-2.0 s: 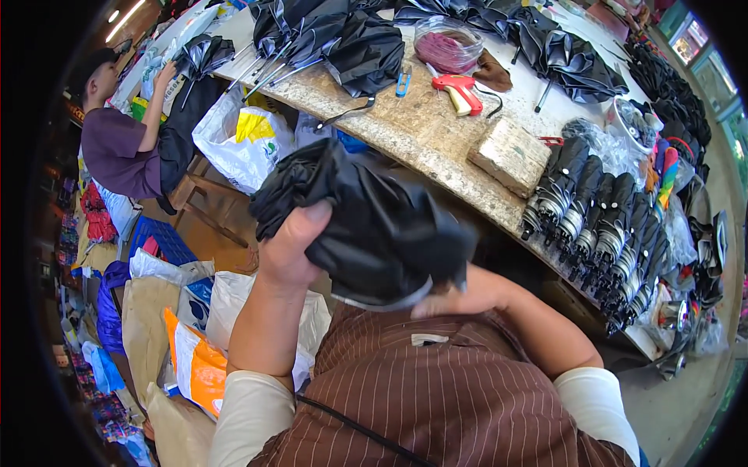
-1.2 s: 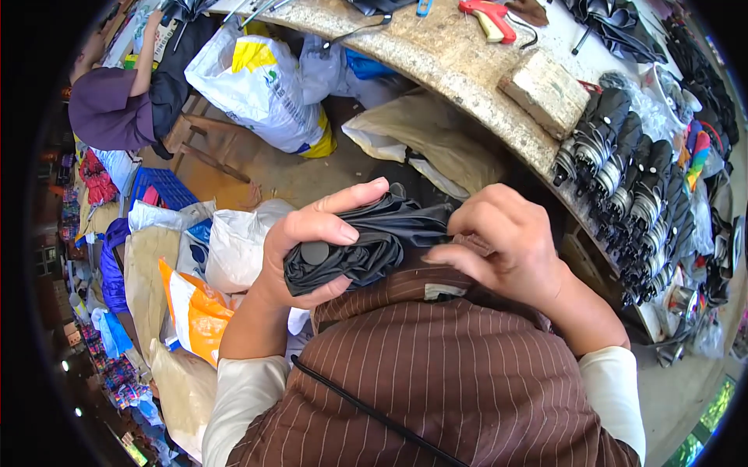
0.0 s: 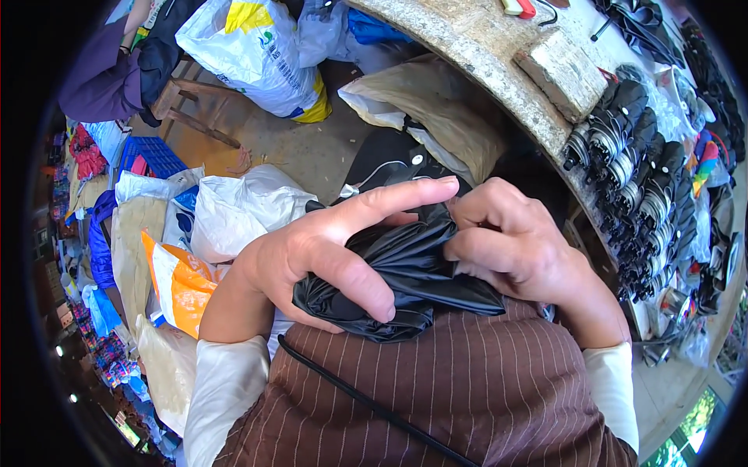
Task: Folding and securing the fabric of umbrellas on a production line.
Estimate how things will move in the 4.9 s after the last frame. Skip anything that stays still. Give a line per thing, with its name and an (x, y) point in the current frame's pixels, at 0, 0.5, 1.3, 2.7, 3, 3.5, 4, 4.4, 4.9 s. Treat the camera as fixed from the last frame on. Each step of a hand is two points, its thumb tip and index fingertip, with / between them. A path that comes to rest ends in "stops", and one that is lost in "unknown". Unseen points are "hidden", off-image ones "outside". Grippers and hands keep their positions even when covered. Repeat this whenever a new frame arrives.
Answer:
black folding umbrella: (392, 271) (382, 281) (385, 243) (438, 134) (401, 93) (372, 93) (373, 116) (394, 141) (403, 148)
left hand: (369, 322)/(388, 315) (368, 337)/(384, 326) (363, 299)/(378, 273) (439, 67)/(440, 24) (384, 18)/(372, 18) (321, 24)/(333, 37) (348, 43)/(342, 56) (390, 80)/(371, 79) (390, 102)/(371, 90)
right hand: (461, 271)/(465, 255) (440, 298)/(423, 266) (478, 206)/(473, 160) (469, 207)/(419, 148) (470, 123)/(477, 68) (504, 144)/(507, 118) (491, 133)/(496, 122) (515, 75)/(523, 84) (471, 128)/(473, 140)

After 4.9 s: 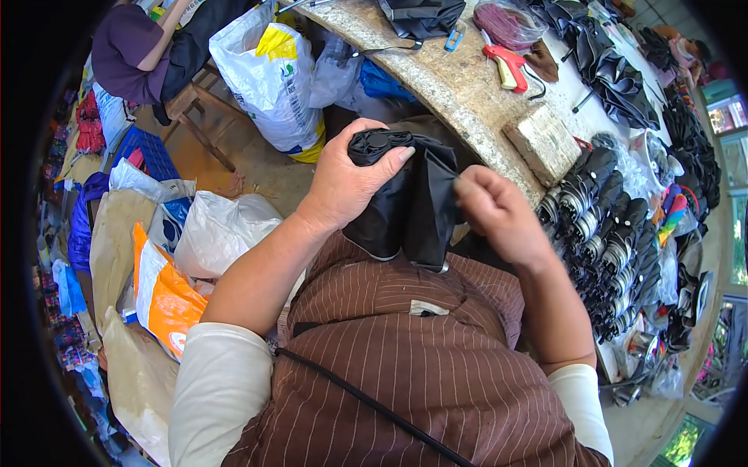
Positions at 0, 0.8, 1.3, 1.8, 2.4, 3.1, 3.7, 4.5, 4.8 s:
black folding umbrella: (407, 196) (405, 183) (398, 164) (401, 164) (413, 184) (424, 202) (509, 239) (510, 238) (469, 146)
left hand: (402, 157)/(387, 144) (388, 151)/(378, 133) (374, 125)/(361, 114) (385, 140)/(368, 123) (406, 163)/(392, 138) (414, 183)/(405, 154) (542, 209)/(569, 134) (553, 205)/(592, 140) (458, 124)/(445, 57)
right hand: (463, 185)/(463, 195) (499, 177)/(500, 167) (489, 204)/(482, 194) (493, 212)/(481, 205) (468, 193)/(475, 169) (475, 204)/(479, 184) (479, 236)/(461, 134) (478, 285)/(445, 223) (452, 217)/(453, 176)

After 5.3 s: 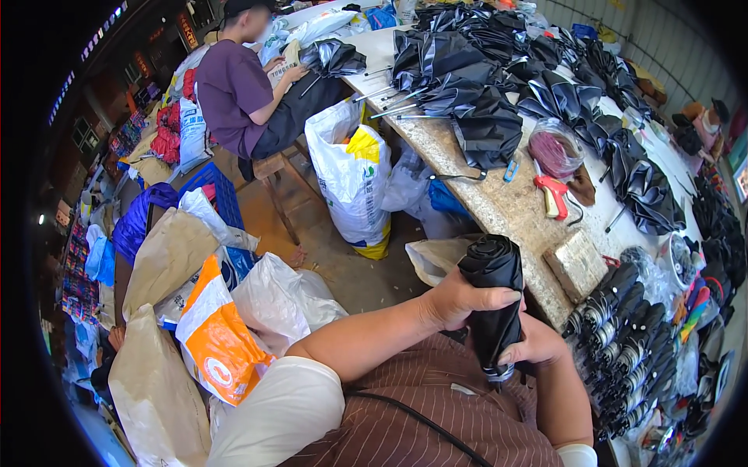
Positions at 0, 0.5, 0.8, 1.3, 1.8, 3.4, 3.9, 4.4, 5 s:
black folding umbrella: (494, 304) (522, 343) (508, 332) (485, 304) (503, 263) (504, 315) (480, 294) (464, 297) (518, 248)
left hand: (503, 305)/(517, 261) (535, 354)/(563, 303) (530, 320)/(542, 269) (503, 282)/(498, 261) (529, 254)/(515, 217) (494, 255)/(501, 255) (485, 241)/(486, 253) (482, 252)/(477, 261) (549, 207)/(535, 195)
right hand: (501, 362)/(482, 323) (486, 368)/(491, 306) (495, 382)/(483, 340) (481, 355)/(479, 327) (545, 306)/(539, 292) (531, 287)/(528, 277) (515, 283)/(512, 279) (482, 318)/(485, 306) (539, 314)/(541, 292)

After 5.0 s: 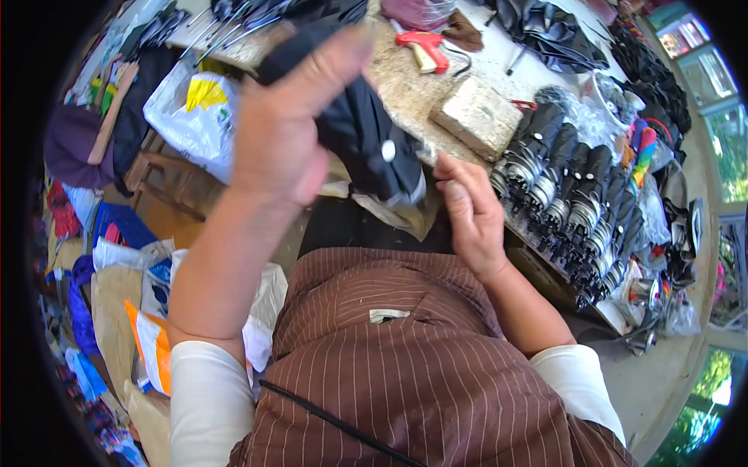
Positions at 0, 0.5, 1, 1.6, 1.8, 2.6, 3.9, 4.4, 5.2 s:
black folding umbrella: (351, 123) (426, 114) (422, 185) (534, 148) (536, 152) (536, 152) hidden hidden hidden
black folding umbrella: (557, 37) (557, 37) (557, 37) (557, 37) (557, 37) outside (459, 117) (454, 141) (417, 165)
left hand: (362, 44)/(345, 41) (464, 114)/(451, 82) (425, 109)/(426, 90) (356, 176)/(361, 175) (347, 210)/(347, 207) (333, 192)/(338, 189) (399, 146)/(407, 111) (349, 163)/(355, 155) (297, 192)/(282, 168)
right hand: (437, 194)/(430, 165) (453, 191)/(479, 148) (408, 223)/(422, 173) (544, 146)/(557, 132) (522, 74)/(528, 72) (549, 21)/(538, 22) (421, 182)/(388, 165) (477, 174)/(468, 175) (430, 197)/(416, 184)

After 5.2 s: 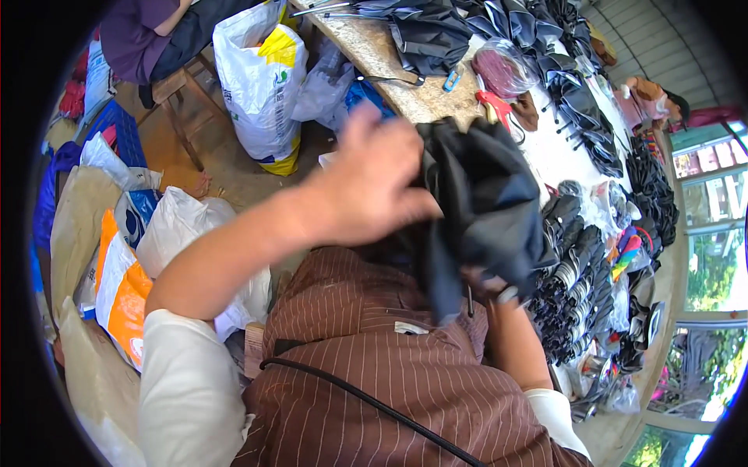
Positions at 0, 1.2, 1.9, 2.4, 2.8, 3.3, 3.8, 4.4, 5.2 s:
black folding umbrella: (473, 210) (492, 183) (478, 182) (480, 191) (482, 179) (484, 150) (477, 158) (459, 170) (391, 252)
left hand: (445, 197)/(414, 167) (453, 178)/(433, 137) (465, 265)/(473, 276) (425, 213)/(420, 207) (394, 213)/(396, 203) (460, 289)/(476, 256) (474, 305)/(471, 305) (506, 335)/(490, 308) (555, 296)/(609, 234)
right hand: (465, 239)/(454, 224) (480, 210)/(488, 177) (478, 201)/(464, 182) (462, 224)/(445, 210) (473, 223)/(461, 209) (472, 197)/(465, 183) (467, 186)/(461, 171) (478, 221)/(472, 206) (438, 217)/(448, 206)

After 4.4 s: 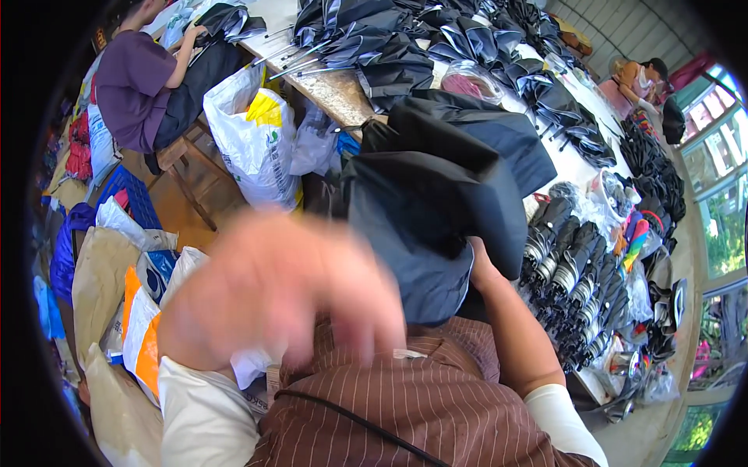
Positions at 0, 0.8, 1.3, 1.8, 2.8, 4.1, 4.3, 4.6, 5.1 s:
black folding umbrella: (438, 198) (390, 288) (381, 266) (369, 263) (382, 244) (392, 186) (393, 206) (423, 269) (409, 328)
left hand: (374, 337)/(407, 321) (451, 304)/(517, 232) (342, 140)/(394, 82) (255, 71)/(309, 66) (324, 160)/(324, 158) (332, 182)/(340, 146) (305, 185)/(352, 144) (355, 333)/(387, 265) (383, 380)/(397, 357)
right hand: (463, 244)/(458, 230) (428, 247)/(437, 235) (422, 252)/(425, 243) (412, 254)/(409, 246) (436, 247)/(434, 243) (399, 274)/(403, 263) (410, 292)/(411, 303) (480, 237)/(471, 214) (443, 339)/(442, 311)

